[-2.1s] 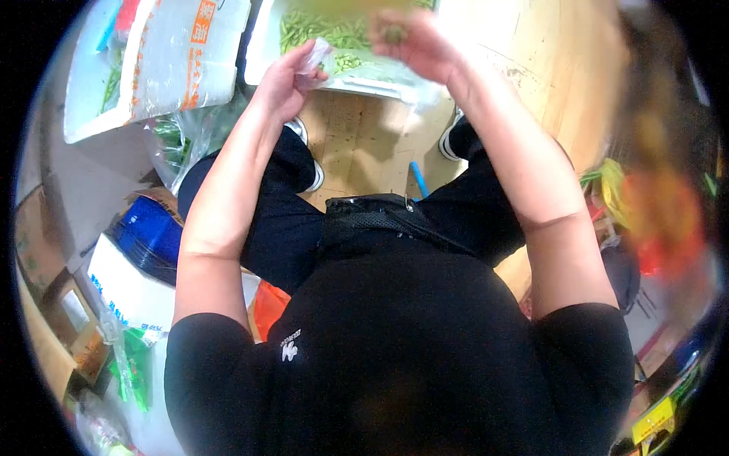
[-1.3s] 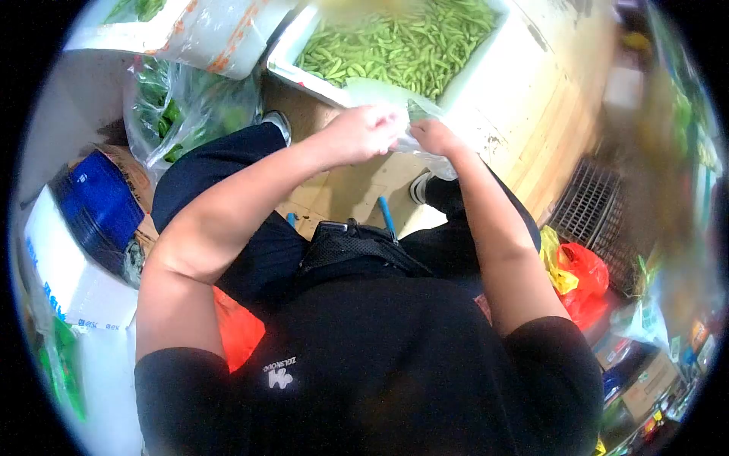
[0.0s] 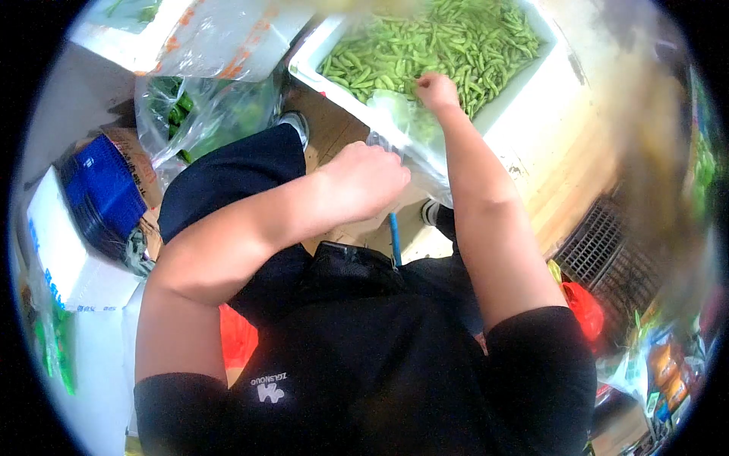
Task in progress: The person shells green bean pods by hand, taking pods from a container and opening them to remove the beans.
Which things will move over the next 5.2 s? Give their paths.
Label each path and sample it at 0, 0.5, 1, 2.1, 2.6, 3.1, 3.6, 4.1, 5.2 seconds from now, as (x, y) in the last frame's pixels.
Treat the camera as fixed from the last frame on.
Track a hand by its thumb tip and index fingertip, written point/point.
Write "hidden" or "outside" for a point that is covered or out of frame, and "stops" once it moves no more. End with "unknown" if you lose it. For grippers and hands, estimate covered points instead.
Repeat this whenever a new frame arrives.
green bean pod: (420, 82) (431, 90) (509, 120) (489, 91) (485, 106) (469, 113) (472, 129) (488, 117) (473, 86)
left hand: (388, 185)/(387, 179) (428, 69)/(452, 82) (505, 102)/(508, 109) (480, 92)/(475, 80) (476, 115)/(481, 93) (461, 122)/(463, 102) (463, 139)/(465, 122) (471, 127)/(478, 107) (477, 100)/(480, 69)
right hand: (418, 89)/(420, 82) (441, 106)/(441, 88) (529, 129)/(528, 109) (502, 103)/(499, 97) (495, 117)/(496, 120) (478, 127)/(479, 115) (483, 143)/(479, 131) (501, 136)/(494, 123) (524, 104)/(506, 83)

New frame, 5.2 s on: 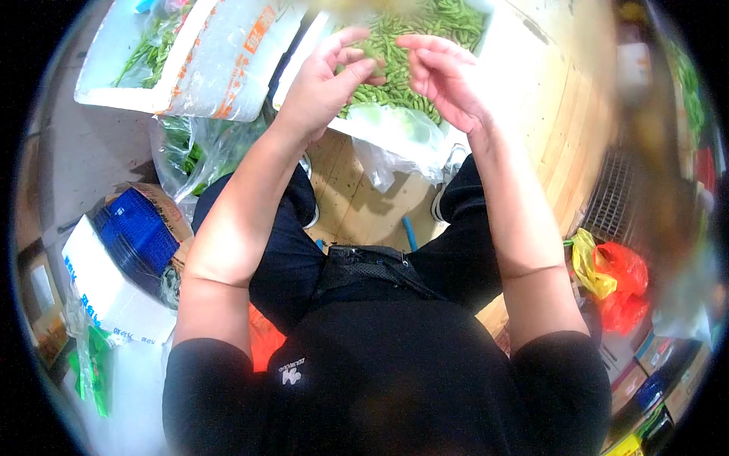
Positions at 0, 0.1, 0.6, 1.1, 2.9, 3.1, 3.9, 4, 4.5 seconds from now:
green bean pod: (371, 55) (378, 61) (388, 68) (387, 68) hidden hidden (417, 61) (428, 60) (429, 60)
left hand: (373, 61)/(375, 42) (379, 71)/(378, 53) (384, 82)/(380, 69) (383, 80)/(385, 66) unknown
right hand: (419, 50)/(399, 42) (406, 56)/(390, 50) (403, 66)/(399, 62) (406, 69)/(400, 59) unknown

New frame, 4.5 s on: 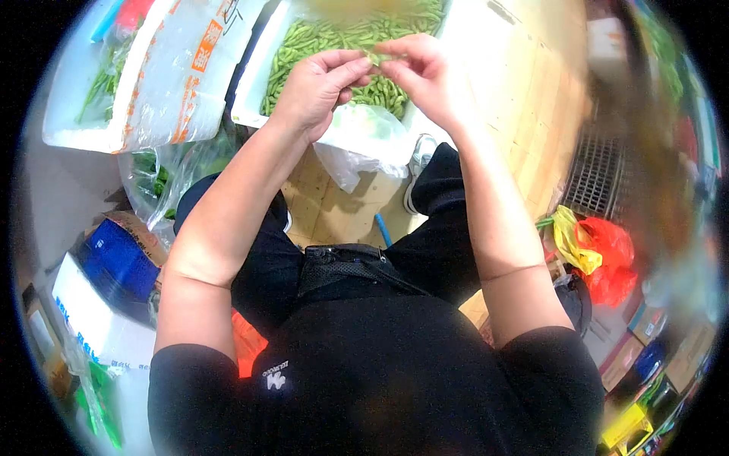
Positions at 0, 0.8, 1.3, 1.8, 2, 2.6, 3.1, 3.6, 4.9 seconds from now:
green bean pod: (375, 58) (363, 60) (358, 61) (359, 59) (349, 53) (94, 73) hidden hidden hidden
green bean pod: hidden hidden hidden hidden hidden (110, 88) (297, 112) hidden (338, 73)
left hand: (366, 62)/(368, 58) (353, 61)/(357, 57) (351, 66)/(352, 61) (348, 61)/(353, 61) (341, 55)/(346, 55) (91, 73)/(100, 51) (319, 54)/(326, 41) (377, 72)/(384, 66) (330, 40)/(360, 40)
right hand: (387, 66)/(383, 52) (373, 63)/(370, 55) (371, 66)/(364, 57) (371, 62)/(363, 55) (380, 52)/(373, 43) (394, 60)/(383, 49) (407, 63)/(397, 58) (414, 64)/(406, 65) (346, 88)/(347, 77)

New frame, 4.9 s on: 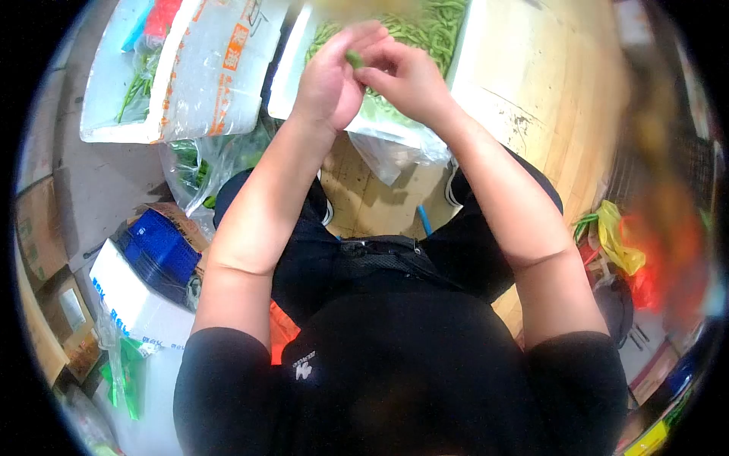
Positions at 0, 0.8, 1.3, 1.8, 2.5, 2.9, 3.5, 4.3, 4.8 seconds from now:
green bean pod: (354, 59) (383, 72) (376, 50) (373, 36) (374, 51) (382, 83) (378, 84) (341, 39) (369, 51)
left hand: (341, 29)/(372, 27) (377, 72)/(377, 72) (362, 47)/(371, 48) (358, 38)/(368, 36) (367, 53)/(372, 47) (381, 81)/(379, 90) (371, 70)/(378, 91) (333, 36)/(351, 41) (358, 49)/(379, 49)
right hand: (363, 72)/(365, 63) (397, 72)/(394, 64) (387, 54)/(391, 48) (386, 42)/(387, 43) (389, 60)/(391, 54) (391, 87)/(396, 83) (388, 94)/(394, 90) (378, 87)/(389, 84) (375, 82)/(368, 65)

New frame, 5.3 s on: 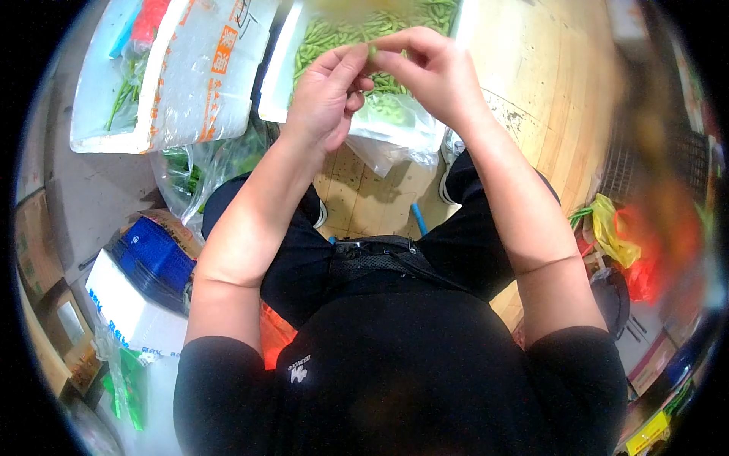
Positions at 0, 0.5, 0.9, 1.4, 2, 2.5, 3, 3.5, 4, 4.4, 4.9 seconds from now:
green bean pod: (371, 50) (377, 53) (377, 53) (377, 53) (380, 80) (402, 109) (377, 174) (509, 213) (566, 230) (458, 238) hidden
left hand: (361, 52)/(369, 52) (379, 70)/(379, 55) (372, 64)/(377, 57) (363, 59)/(373, 59) (380, 87)/(381, 90) (405, 123)/(406, 120) (363, 179)/(362, 172) (503, 202)/(492, 191) (565, 221)/(557, 214) (446, 229)/(446, 222) (108, 121)/(114, 117)
right hand: (381, 59)/(379, 46) (385, 59)/(379, 50) (389, 54)/(378, 46) (393, 59)/(383, 44) (393, 87)/(385, 71) (415, 118)/(398, 99) (380, 186)/(371, 154) (521, 236)/(524, 215) (569, 249)/(572, 234) (489, 242)/(479, 225) (451, 130)/(434, 126)

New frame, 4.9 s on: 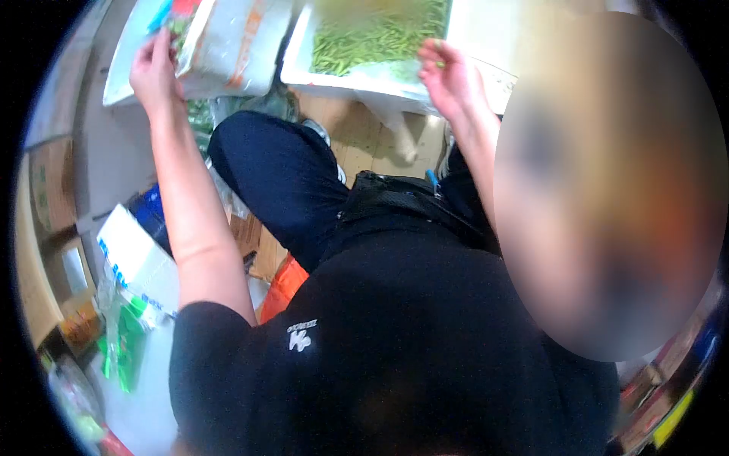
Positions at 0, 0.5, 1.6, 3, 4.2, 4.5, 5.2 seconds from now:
clear plastic bag: (390, 97) (390, 97) (390, 97) (390, 97) (367, 50) (379, 48) (387, 87)
left hand: (168, 31)/(171, 33) (148, 117)/(149, 111) (304, 206)/(310, 210) unknown
right hand: (440, 44)/(427, 43) (411, 55)/(398, 59) (410, 15)/(403, 19) unknown

